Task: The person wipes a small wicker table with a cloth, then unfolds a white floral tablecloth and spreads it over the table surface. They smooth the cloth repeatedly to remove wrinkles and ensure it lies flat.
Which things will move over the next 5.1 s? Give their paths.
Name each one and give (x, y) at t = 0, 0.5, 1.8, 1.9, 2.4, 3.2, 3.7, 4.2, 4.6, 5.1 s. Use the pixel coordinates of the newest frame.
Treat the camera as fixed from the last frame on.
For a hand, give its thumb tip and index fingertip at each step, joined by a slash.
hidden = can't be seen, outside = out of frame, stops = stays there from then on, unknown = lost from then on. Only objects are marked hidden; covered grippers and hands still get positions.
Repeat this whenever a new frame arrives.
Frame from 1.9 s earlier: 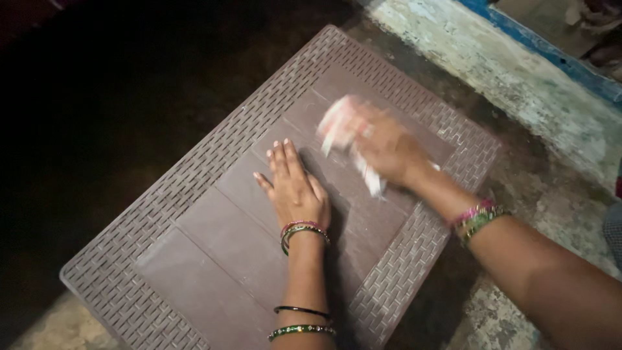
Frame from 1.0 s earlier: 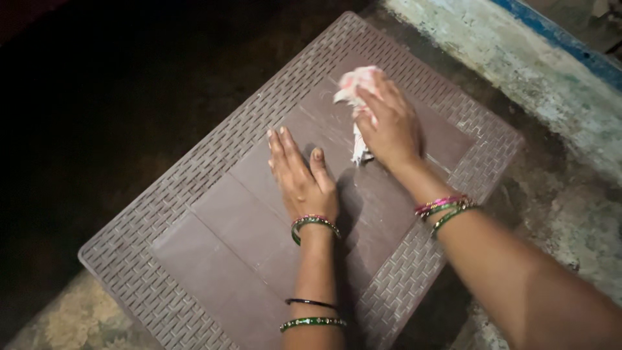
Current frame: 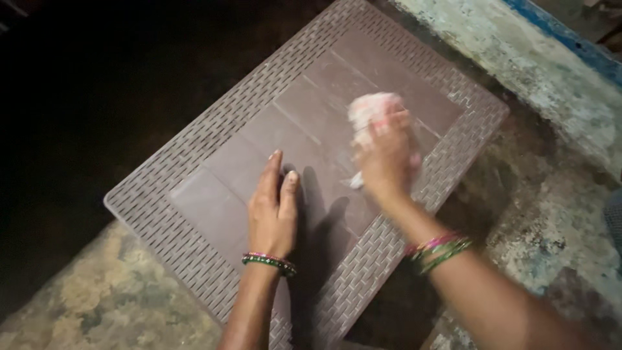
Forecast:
pink and white wiping cloth: (376, 122) (356, 153) (343, 143) (337, 127) (296, 183) (274, 223) (352, 223) (498, 287) (534, 315) (507, 334)
left hand: (290, 177)/(276, 154) (253, 214)/(223, 186) (238, 216)/(210, 194) (238, 217)/(210, 195) (237, 214)/(203, 193) (251, 218)/(234, 196) (276, 243)/(257, 213) (506, 317)/(502, 291) (543, 334)/(539, 312) (540, 325)/(529, 301)
right hand: (358, 138)/(373, 101) (359, 164)/(364, 133) (336, 158)/(344, 136) (321, 139)/(323, 111) (305, 199)/(295, 182) (260, 250)/(242, 218) (355, 244)/(349, 218) (498, 278)/(491, 265) (530, 304)/(530, 294) (522, 297)/(531, 287)

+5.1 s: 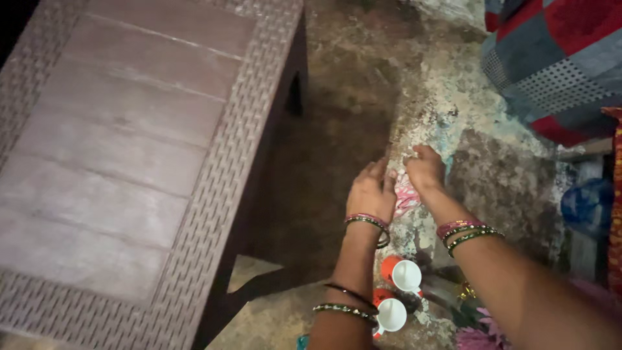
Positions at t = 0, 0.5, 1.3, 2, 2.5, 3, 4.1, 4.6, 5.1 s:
left hand: (392, 173)/(385, 158) (235, 169)/(234, 152) outside unknown
right hand: (407, 160)/(414, 148) (253, 130)/(252, 103) outside unknown

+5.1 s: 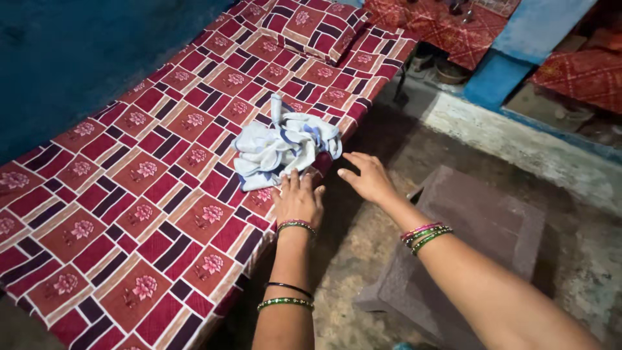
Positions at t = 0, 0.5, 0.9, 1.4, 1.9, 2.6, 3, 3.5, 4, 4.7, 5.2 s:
white tablecloth with blue flowers: (285, 146) (285, 146) (286, 169) (288, 166) (289, 183) (362, 208) (433, 228) (451, 246) (449, 260) (428, 262) (430, 259)
left hand: (321, 188)/(307, 174) (297, 179)/(285, 168) (297, 178)/(287, 168) (295, 184)/(281, 163) (291, 161)/(281, 152) (373, 190)/(366, 172) (453, 213)/(446, 192) (432, 237)/(427, 230) (484, 259)/(458, 218) (424, 230)/(421, 226) (442, 275)/(438, 252)
right hand: (342, 172)/(347, 154) (301, 168)/(305, 153) (297, 173)/(297, 157) (303, 165)/(298, 159) (296, 141)/(289, 137) (398, 165)/(389, 170) (474, 180)/(466, 181) (522, 203)/(517, 206) (491, 215)/(491, 221) (478, 260)/(479, 254) (459, 267)/(451, 258)

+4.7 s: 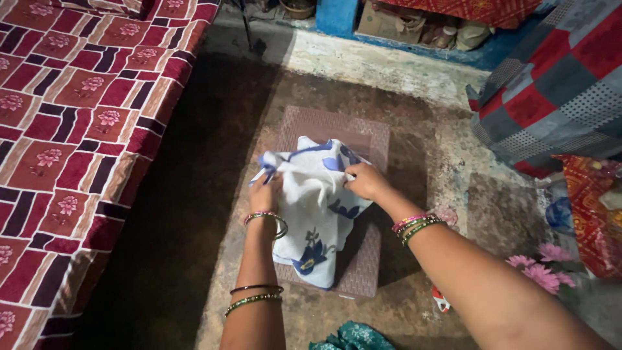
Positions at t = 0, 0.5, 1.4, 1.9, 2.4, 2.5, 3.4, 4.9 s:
white tablecloth with blue flowers: (311, 204) (310, 200) (316, 196) (323, 201) (304, 209) (305, 212) (311, 209) (306, 201)
left hand: (283, 175)/(282, 172) (312, 214)/(304, 192) (300, 186)/(273, 180) (262, 171)/(264, 175) (230, 177)/(236, 181) (236, 182)/(240, 184) (299, 202)/(299, 194) (235, 175)/(236, 181)
right hand: (346, 186)/(347, 179) (329, 200)/(321, 194) (358, 141)/(355, 139) (372, 131)/(369, 133) (366, 176)/(382, 169) (354, 183)/(368, 160) (341, 166)/(336, 158) (375, 136)/(373, 134)

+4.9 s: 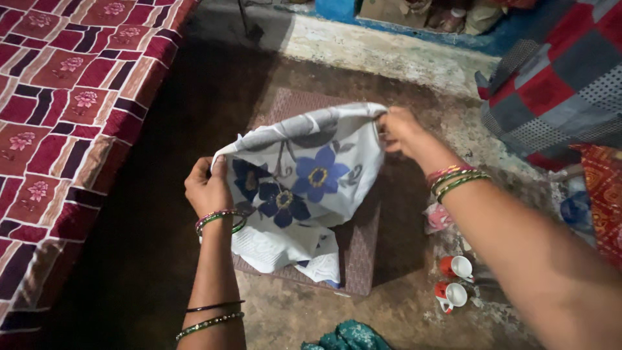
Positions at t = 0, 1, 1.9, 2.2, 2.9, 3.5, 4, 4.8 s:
white tablecloth with blue flowers: (299, 190) (300, 188) (286, 202) (287, 206) (292, 187) (294, 154) (308, 139) (308, 199)
left hand: (219, 158)/(221, 166) (188, 188)/(202, 189) (171, 201)/(185, 200) (166, 205)/(181, 205) (151, 194)/(167, 200) (165, 130)/(174, 144) (227, 178)/(225, 179) (230, 241)/(220, 229)
right hand: (378, 121)/(376, 119) (380, 122)/(373, 120) (361, 156)/(356, 159) (370, 199)/(361, 176) (393, 130)/(387, 116) (410, 40)/(406, 44) (419, 143)/(414, 147) (397, 211)/(399, 205)

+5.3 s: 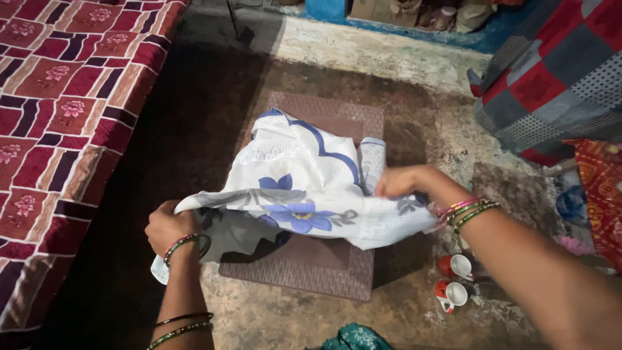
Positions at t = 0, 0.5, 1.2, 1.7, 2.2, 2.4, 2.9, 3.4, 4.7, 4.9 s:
white tablecloth with blue flowers: (296, 194) (262, 114) (305, 187) (282, 63) (316, 176) (316, 180) (317, 191) (317, 191) (319, 194) (315, 199)
left hand: (182, 211)/(179, 202) (110, 127)/(99, 108) (196, 215)/(190, 212) (117, 51)/(135, 33) (220, 235)/(212, 232) (218, 235)/(209, 233) (258, 236)/(263, 221) (318, 213)/(314, 193) (320, 175)/(313, 171) (328, 190)/(317, 185)
right hand: (387, 199)/(382, 199) outside (412, 203)/(410, 205) unknown

